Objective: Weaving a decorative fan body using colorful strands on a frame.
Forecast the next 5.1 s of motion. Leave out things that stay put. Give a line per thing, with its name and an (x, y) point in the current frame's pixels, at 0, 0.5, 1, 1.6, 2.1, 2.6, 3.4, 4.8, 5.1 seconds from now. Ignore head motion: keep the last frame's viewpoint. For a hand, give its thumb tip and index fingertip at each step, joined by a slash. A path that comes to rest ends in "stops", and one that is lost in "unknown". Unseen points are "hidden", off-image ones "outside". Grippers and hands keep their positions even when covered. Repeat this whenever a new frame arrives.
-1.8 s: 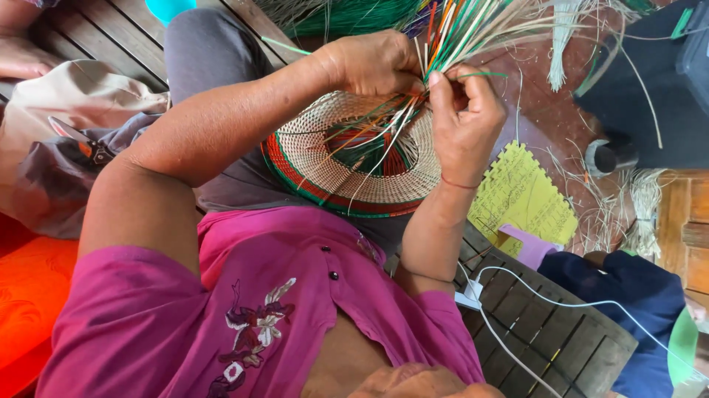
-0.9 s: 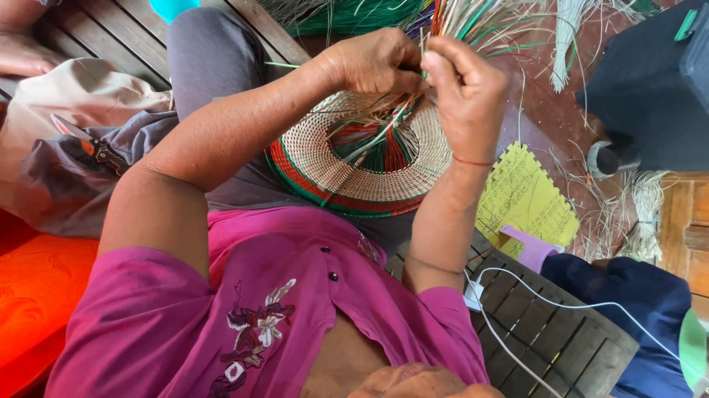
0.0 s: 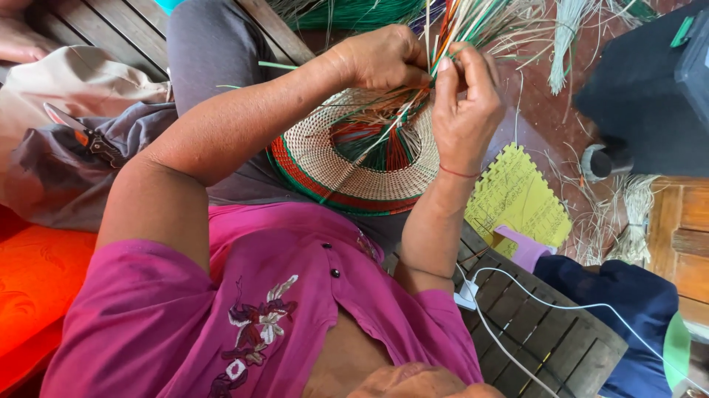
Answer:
right hand: (445, 63)/(451, 47) (446, 67)/(449, 56) (441, 60)/(444, 48) (438, 71)/(438, 70) (396, 132)/(395, 129) (460, 61)/(456, 54) (450, 89)/(445, 89) (436, 56)/(439, 51) (437, 56)/(439, 39)

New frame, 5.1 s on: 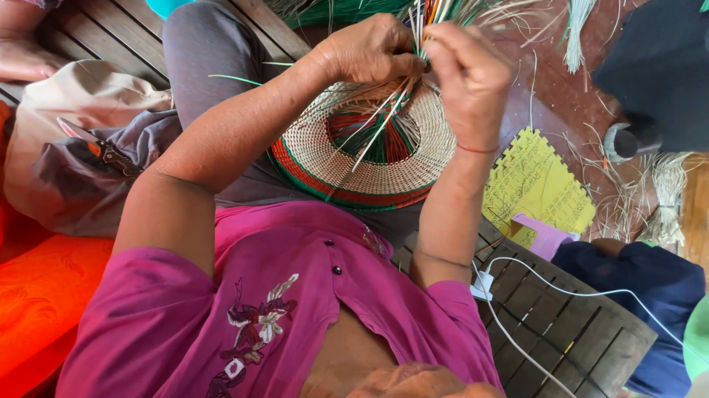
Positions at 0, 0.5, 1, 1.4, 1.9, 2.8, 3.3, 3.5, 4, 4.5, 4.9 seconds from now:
right hand: (426, 43)/(426, 25) (436, 33)/(436, 28) (451, 62)/(449, 53) (429, 65)/(424, 49) (425, 44)/(432, 45) (423, 71)/(422, 55) (416, 42)/(414, 30) (451, 22)/(452, 15) (445, 38)/(445, 39) (436, 94)/(436, 90) (398, 112)/(401, 110)

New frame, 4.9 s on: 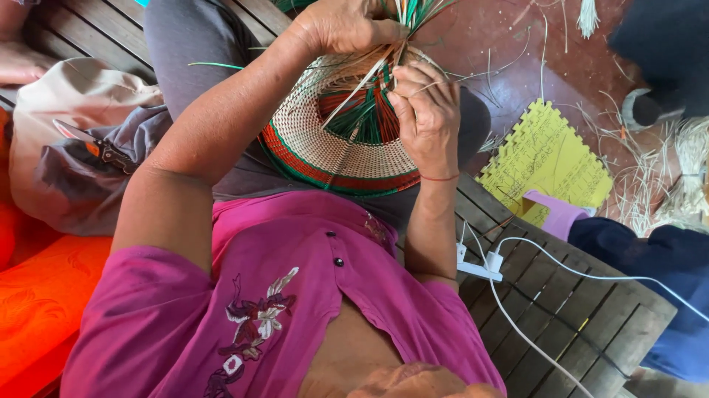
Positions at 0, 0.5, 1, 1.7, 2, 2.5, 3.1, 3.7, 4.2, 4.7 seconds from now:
round woven fan with colorful loose strands: (354, 117) (395, 116) (377, 132) (369, 135) (373, 138) (372, 138) (372, 137) (372, 135) (372, 135) (378, 138)
left hand: (400, 35)/(392, 45) (416, 18)/(409, 21) (396, 40)/(417, 2) (415, 48)/(419, 63) (420, 52)/(418, 66) (419, 50)/(409, 66) (421, 50)/(415, 66) (422, 49)/(409, 65) (427, 49)/(406, 68) (431, 61)/(415, 72)
right hand: (389, 93)/(391, 91) (478, 110)/(520, 72) (420, 155)/(429, 119) (398, 184)/(414, 135) (447, 99)/(441, 76) (458, 43)/(454, 22) (444, 61)/(436, 44) (439, 44)/(443, 37) (450, 59)/(452, 52) outside

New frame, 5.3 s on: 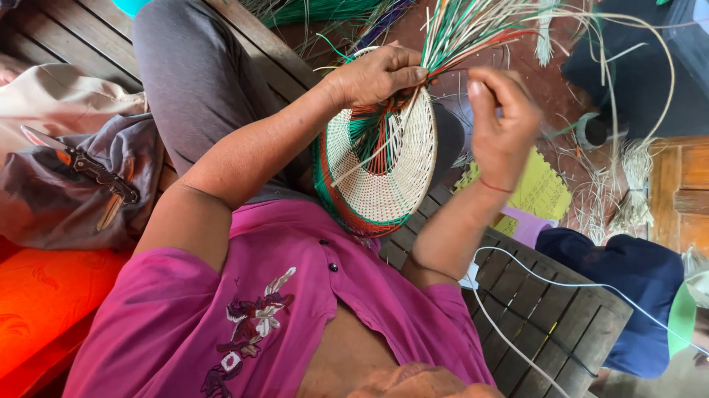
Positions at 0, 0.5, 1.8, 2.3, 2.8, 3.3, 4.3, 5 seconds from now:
left hand: (425, 74)/(404, 89) (424, 71)/(408, 86) (424, 70)/(408, 86) (421, 72)/(412, 86) (424, 74)/(411, 89) (420, 78)/(424, 87) (413, 76)/(412, 90) (414, 72)/(403, 86)
right hand: (473, 88)/(472, 70) (441, 79)/(443, 76) (441, 76)/(444, 71) (427, 83)/(430, 75) (430, 81)/(430, 69) (421, 68)/(424, 59) (442, 84)/(442, 69) (428, 60)/(429, 55)

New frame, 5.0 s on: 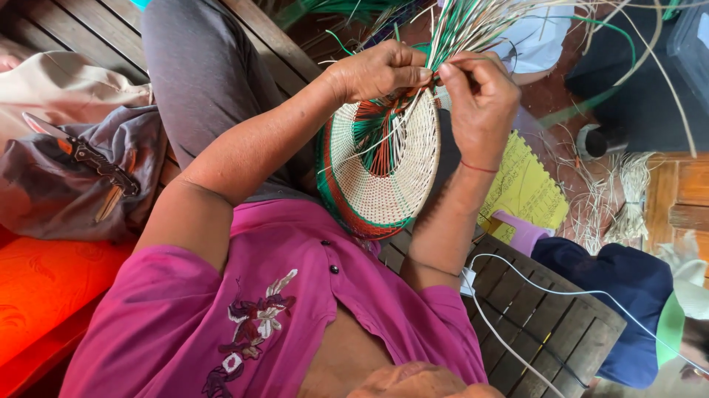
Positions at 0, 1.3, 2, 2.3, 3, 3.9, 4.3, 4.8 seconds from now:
round woven fan with colorful loose strands: (379, 148) (379, 148) (378, 147) (380, 147) (373, 149) (359, 146) stops
left hand: (427, 78)/(416, 91) (424, 75)/(412, 86) (423, 70)/(410, 83) (423, 72)/(406, 82) (412, 68)/(410, 77) (420, 73)/(426, 84) (421, 74)/(426, 85) (418, 71)/(431, 82)
right hand: (444, 68)/(445, 63) (435, 71)/(439, 60) (438, 75)/(439, 69) (429, 73)/(433, 67) (405, 122)/(405, 112) (457, 74)/(457, 57) (446, 51)/(454, 53) (483, 63)/(476, 49)

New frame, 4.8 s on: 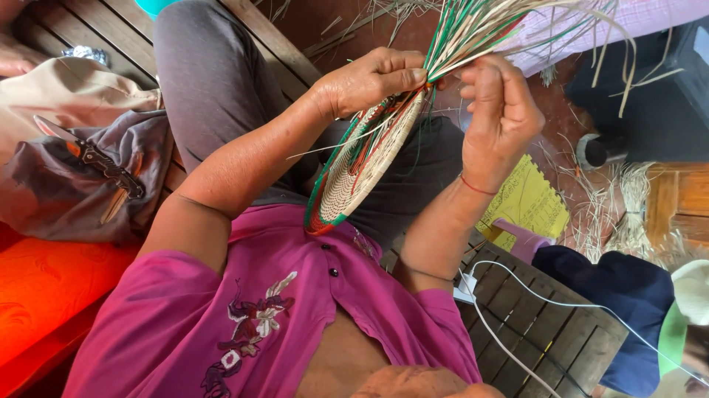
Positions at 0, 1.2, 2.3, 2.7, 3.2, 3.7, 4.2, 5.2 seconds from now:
round woven fan with colorful loose strands: (368, 150) (368, 151) (357, 143) (354, 142) (351, 139) (353, 139) (351, 140) (356, 143)
left hand: (423, 78)/(435, 89) (428, 79)/(432, 92) (404, 63)/(418, 74) (403, 62)/(413, 76) (397, 57)/(401, 71) (404, 61)/(414, 74) (403, 61)/(416, 71) (407, 65)/(417, 80)
right hand: (486, 71)/(480, 57) (461, 83)/(463, 74) (438, 98)/(440, 83) (409, 74)/(412, 63) (406, 82)/(395, 62) (440, 69)/(437, 52) (424, 45)/(426, 43) (529, 44)/(498, 44)

